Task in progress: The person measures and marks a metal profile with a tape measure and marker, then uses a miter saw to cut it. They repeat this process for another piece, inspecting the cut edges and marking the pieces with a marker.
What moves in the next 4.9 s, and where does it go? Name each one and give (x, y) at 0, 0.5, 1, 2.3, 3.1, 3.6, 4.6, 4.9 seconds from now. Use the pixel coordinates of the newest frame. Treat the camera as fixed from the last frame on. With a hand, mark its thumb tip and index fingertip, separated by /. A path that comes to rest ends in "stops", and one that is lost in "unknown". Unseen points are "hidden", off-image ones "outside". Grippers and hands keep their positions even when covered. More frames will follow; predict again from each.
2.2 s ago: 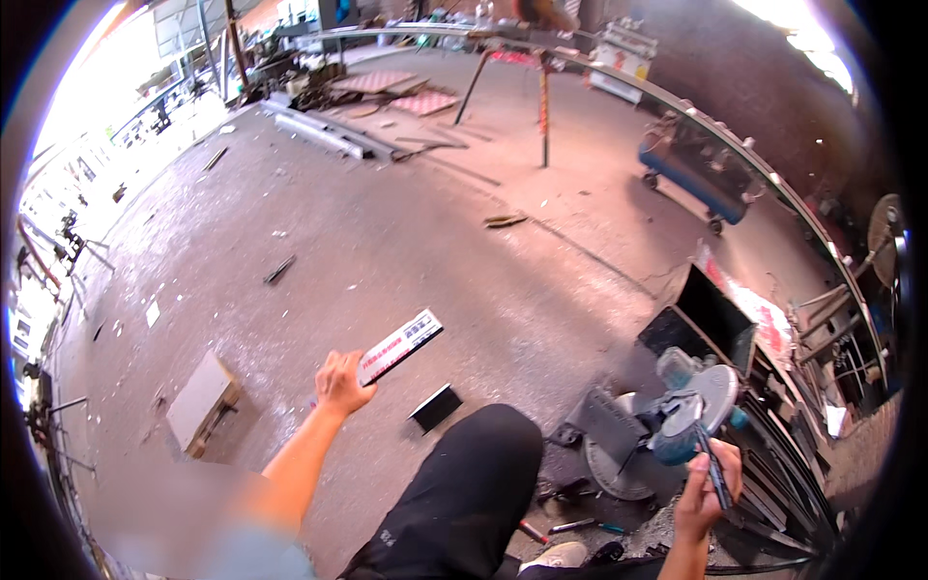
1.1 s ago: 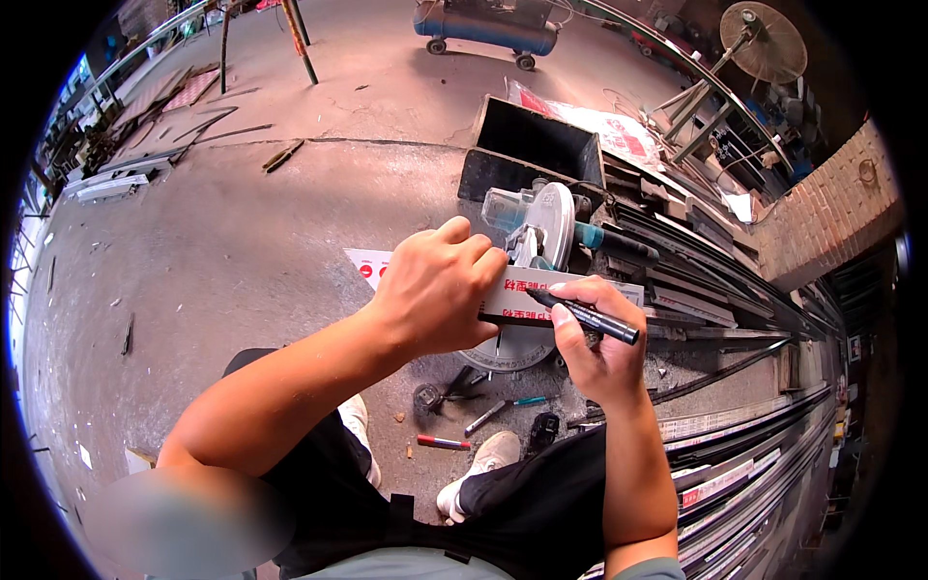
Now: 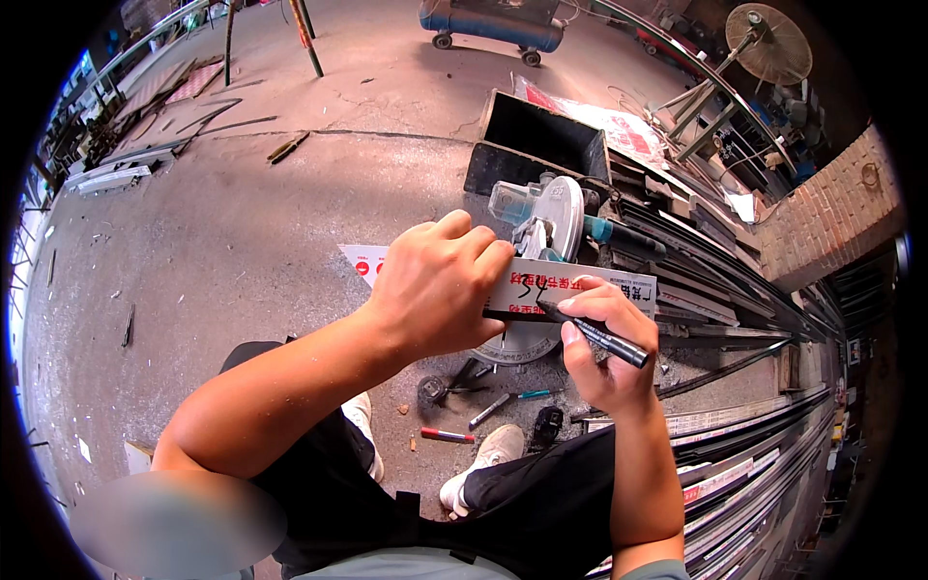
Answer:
long metal profile with white printed film: (500, 287) (497, 286) (385, 155) hidden (241, 362) stops
black marker pen: (594, 333) (593, 321) (686, 275) (572, 244) (497, 315) (500, 304) (514, 309) (519, 312)
left hand: (489, 309)/(501, 258) (485, 308)/(496, 259) (383, 178)/(354, 149) (178, 213)/(212, 219) (380, 124)/(438, 150) (406, 138)/(485, 170) (435, 169)/(538, 212) (442, 174)/(547, 210)
right hand: (571, 326)/(570, 307) (578, 313)/(580, 299) (659, 269)/(657, 246) (506, 293)/(481, 229) (494, 336)/(470, 292) (505, 328)/(478, 283) (530, 340)/(504, 286) (530, 338)/(503, 288)

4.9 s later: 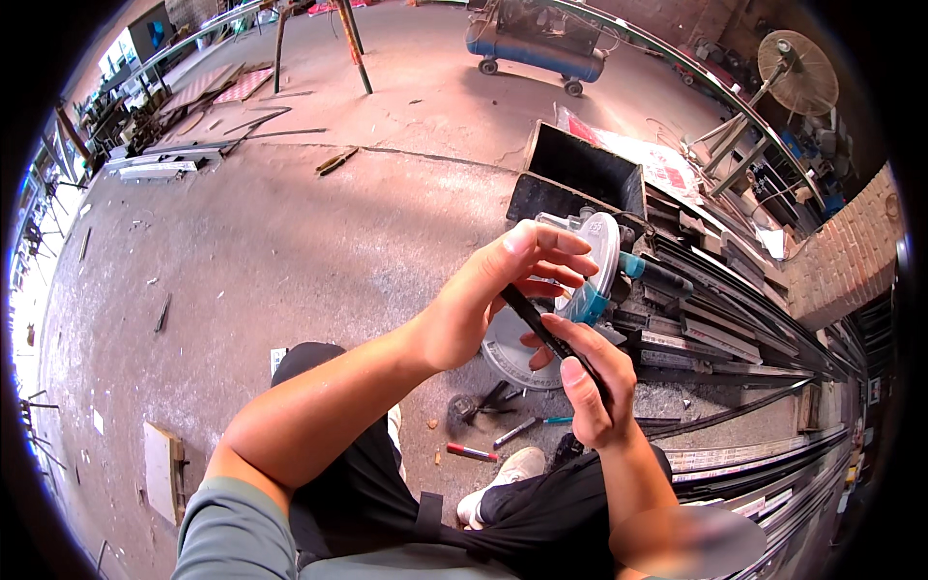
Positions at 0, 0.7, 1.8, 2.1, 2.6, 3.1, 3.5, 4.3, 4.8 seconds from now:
black marker pen: (552, 339) (560, 321) (426, 396) stops
left hand: (508, 217)/(590, 250) (577, 272)/(583, 285) (554, 231)/(557, 240) (468, 168)/(538, 196) (444, 141)/(468, 158) (462, 145)/(477, 173) (451, 154)/(464, 172) (475, 155)/(478, 176) (490, 175)/(489, 177)
right hand: (567, 362)/(547, 316) (567, 350)/(531, 337) (588, 313)/(620, 259) (502, 277)/(522, 239) (530, 392)/(541, 389) (553, 333)/(570, 338) (551, 330)/(557, 338) (547, 256)/(525, 267) (577, 314)/(572, 307)

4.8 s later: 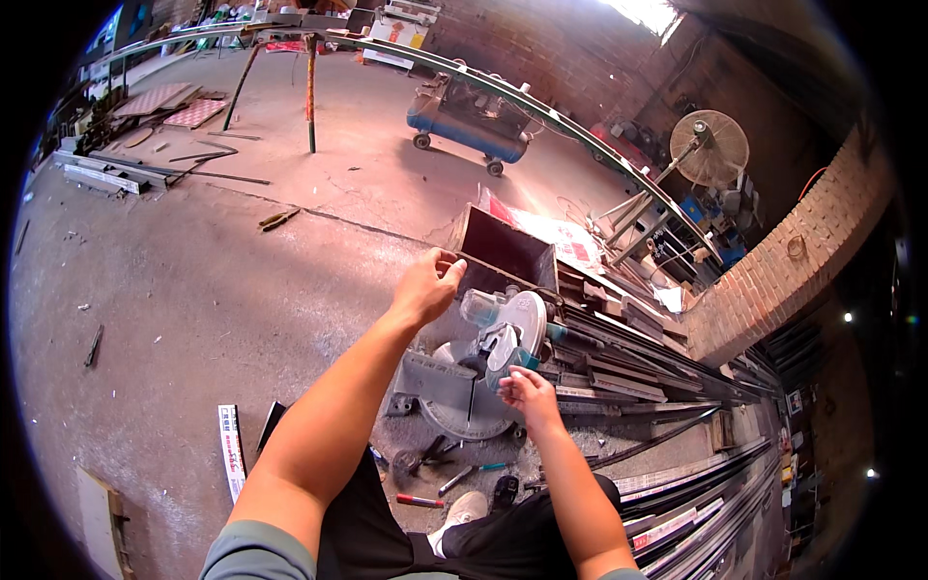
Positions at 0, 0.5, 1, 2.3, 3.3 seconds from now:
short black and white metal profile piece: (271, 425) (271, 425) (271, 425) (287, 431) (259, 454)
left hand: (461, 263)/(454, 263) (423, 235)/(428, 230) (220, 403)/(208, 401) (299, 439)/(275, 431) (270, 460)/(245, 458)
right hand: (515, 373)/(509, 367) (588, 428)/(591, 418) (624, 478)/(614, 476) (623, 471)/(619, 471) (628, 473)/(622, 471)

